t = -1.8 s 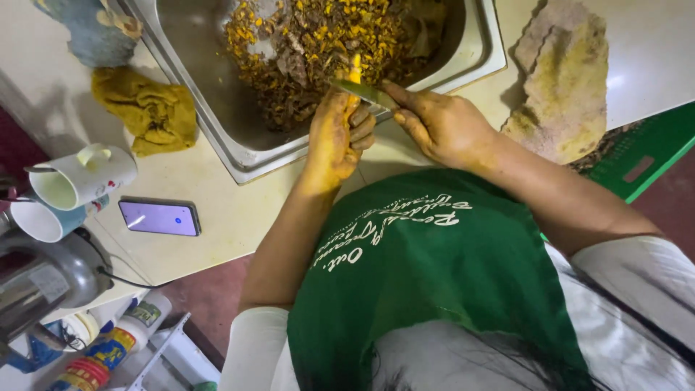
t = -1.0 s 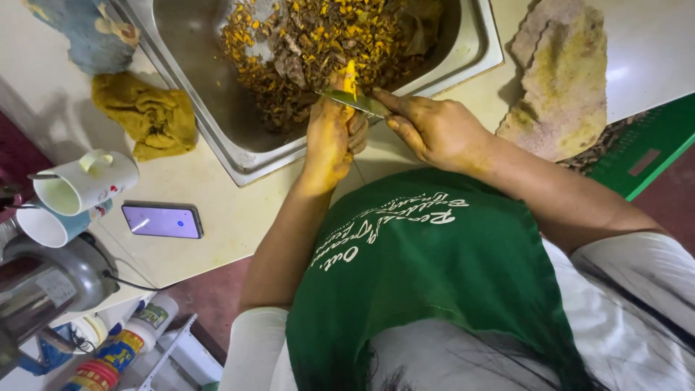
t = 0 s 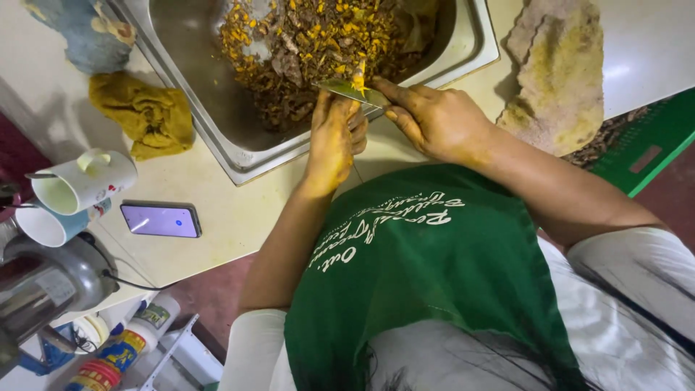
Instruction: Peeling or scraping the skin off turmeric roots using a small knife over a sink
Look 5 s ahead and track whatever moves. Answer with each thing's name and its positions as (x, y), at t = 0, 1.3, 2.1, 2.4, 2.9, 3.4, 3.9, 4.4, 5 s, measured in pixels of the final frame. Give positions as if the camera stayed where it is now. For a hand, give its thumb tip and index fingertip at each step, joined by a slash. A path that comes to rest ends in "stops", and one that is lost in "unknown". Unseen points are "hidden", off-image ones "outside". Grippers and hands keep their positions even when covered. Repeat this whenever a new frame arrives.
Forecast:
small kitchen knife: (376, 99) (400, 46) (395, 36) (371, 86) (433, 36) (404, 38) (369, 72) (394, 41) (378, 78)
long orange peeled turmeric root: (357, 85) (344, 91) (359, 95) (342, 73) (342, 82) (360, 69) (331, 57) (340, 73) (338, 64)
left hand: (348, 95)/(345, 92) (344, 99)/(348, 99) (356, 108)/(360, 99) (337, 90)/(340, 82) (331, 98)/(340, 109) (352, 95)/(341, 55) (333, 89)/(339, 74) (333, 98)/(339, 78) (332, 93)/(340, 91)
right hand: (390, 114)/(376, 78) (404, 69)/(416, 79) (402, 43)/(395, 29) (386, 100)/(379, 79) (434, 36)/(444, 52) (383, 73)/(380, 27) (385, 90)/(383, 68) (401, 62)/(404, 23) (383, 93)/(378, 58)

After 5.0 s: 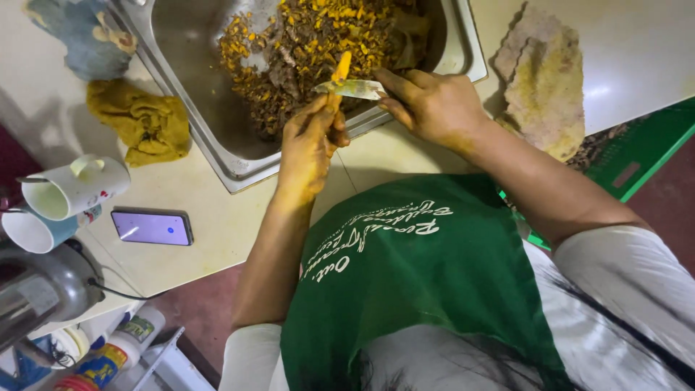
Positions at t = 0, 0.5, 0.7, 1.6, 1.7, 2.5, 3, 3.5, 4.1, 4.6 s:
small kitchen knife: (378, 90) (414, 48) (397, 57) (397, 90) (393, 101) (396, 94) (391, 104) (403, 83) (413, 55) (393, 78)
long orange peeled turmeric root: (340, 76) (342, 88) (363, 94) (350, 83) (347, 80) (355, 103) (350, 83) (349, 91) (353, 92) (344, 85)
left hand: (333, 104)/(341, 102) (336, 107)/(343, 94) (344, 112)/(348, 98) (349, 100)/(351, 82) (349, 100)/(348, 85) (359, 124)/(364, 107) (353, 116)/(349, 91) (353, 120)/(351, 97) (354, 121)/(353, 98) (343, 118)/(345, 96)
right hand: (382, 105)/(378, 72) (419, 65)/(429, 65) (400, 76)/(397, 71) (405, 105)/(404, 100) (402, 115)/(403, 102) (404, 108)/(409, 99) (404, 117)/(399, 91) (415, 101)/(412, 80) (416, 74)/(419, 46) (397, 94)/(398, 62)

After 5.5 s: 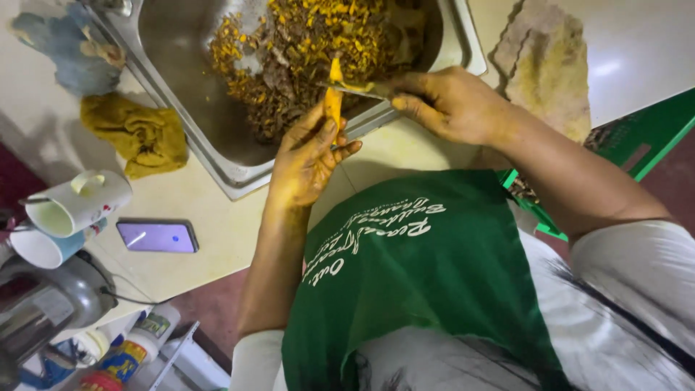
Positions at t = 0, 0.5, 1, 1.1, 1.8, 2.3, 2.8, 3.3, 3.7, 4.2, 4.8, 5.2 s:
small kitchen knife: (380, 92) (384, 90) (400, 65) (400, 68) (364, 143) (411, 86) (398, 124) (425, 185) (572, 143) (543, 112) (566, 85) (383, 122)
long orange peeled turmeric root: (333, 92) (334, 95) (330, 95) (329, 96) (331, 98) (322, 124) (330, 137) (383, 130) (336, 15) hidden hidden hidden
beige yellow-stained cloth: (546, 70) (546, 70) (546, 70) (546, 70) (546, 70) (546, 70) (546, 70) (546, 70) (546, 70) (546, 70) (546, 70) (529, 90)
left hand: (334, 125)/(333, 101) (335, 130)/(331, 101) (325, 124)/(329, 94) (322, 120)/(326, 88) (322, 130)/(322, 107) (304, 156)/(316, 129) (329, 173)/(323, 153) (373, 159)/(371, 144) (335, 43)/(314, 28) outside (484, 74)/(460, 45) (391, 97)/(397, 82)
right hand: (396, 99)/(388, 85) (394, 109)/(388, 78) (414, 80)/(397, 74) (412, 83)/(397, 88) (371, 157)/(370, 125) (410, 112)/(421, 73) (385, 143)/(421, 90) (425, 206)/(469, 126) (546, 180)/(577, 132) (536, 137)/(544, 103) (544, 129)/(578, 59) (506, 151)/(546, 69)

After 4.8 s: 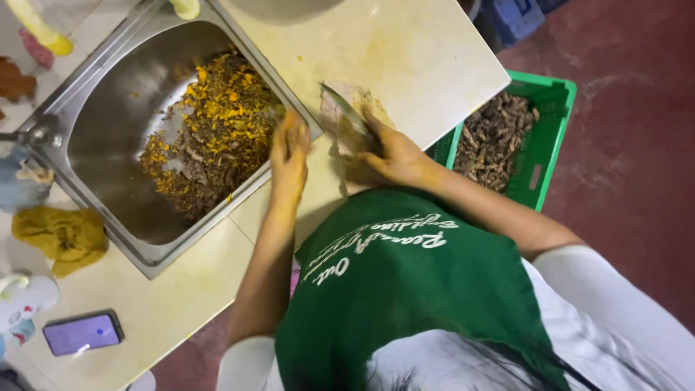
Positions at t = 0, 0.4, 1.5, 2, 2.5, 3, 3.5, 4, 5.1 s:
small kitchen knife: (359, 124) (251, 179) (144, 226) (152, 209) (118, 268) (93, 313) (114, 334) (146, 368) (114, 262)
beige yellow-stained cloth: (356, 130) (350, 134) (274, 113) (372, 137) (309, 158) (243, 180) (170, 221) (156, 236) (306, 121)
left hand: (301, 129)/(287, 114) (249, 159)/(257, 148) (128, 209)/(138, 194) (149, 192)/(158, 182) (108, 252)/(117, 238) (81, 302)/(90, 287) (99, 327)/(104, 312) (129, 361)/(135, 346) (100, 249)/(108, 233)
right hand: (358, 156)/(360, 107) (335, 177)/(334, 116) (294, 149)/(265, 101) (371, 117)/(387, 113) unknown

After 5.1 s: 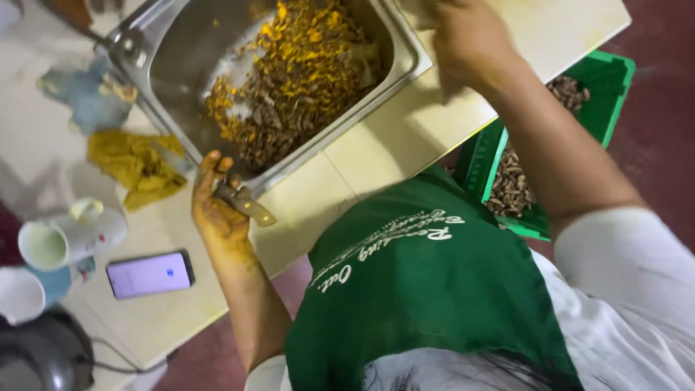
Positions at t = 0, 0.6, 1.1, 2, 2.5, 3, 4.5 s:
small kitchen knife: (218, 188) (261, 166) (320, 207) (387, 59) (442, 41) (428, 52) (347, 82)
beige yellow-stained cloth: (440, 46) (422, 29) outside (526, 10) stops
left hand: (209, 170)/(213, 156) (261, 151)/(267, 137) (315, 188)/(312, 177) (383, 43)/(383, 37) (245, 118)/(235, 110) (314, 123)/(300, 111) (281, 79)/(301, 66)
right hand: (446, 74)/(420, 25) (389, 6)/outside (380, 1)/outside (402, 107)/(387, 76) (461, 49)/(428, 60) (448, 53)/(416, 67) (356, 89)/(347, 75)

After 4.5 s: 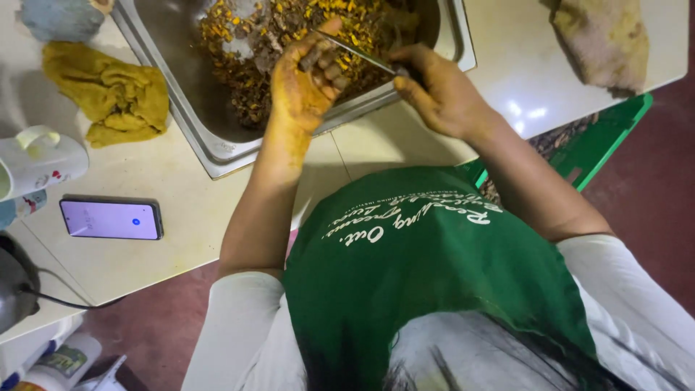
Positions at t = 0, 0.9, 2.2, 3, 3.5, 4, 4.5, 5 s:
small kitchen knife: (391, 70) (379, 84) (376, 64) (381, 83) (403, 40) (380, 80) (385, 76) (392, 40)
slim brownish turmeric root: (315, 52) (339, 62) (346, 72) (339, 47) (354, 63) (341, 53) (337, 47) (339, 60)
left hand: (312, 39)/(339, 26) (341, 71)/(339, 40) (341, 76)/(342, 56) (335, 73)/(335, 43) (348, 88)/(352, 62) (334, 74)/(337, 65) (332, 70)/(331, 50) (339, 83)/(342, 70)
right hand: (399, 82)/(393, 60) (393, 105)/(387, 68) (386, 78)/(381, 44) (391, 101)/(385, 72) (409, 63)/(408, 29) (389, 97)/(384, 67) (397, 90)/(392, 62) (409, 67)/(408, 34)

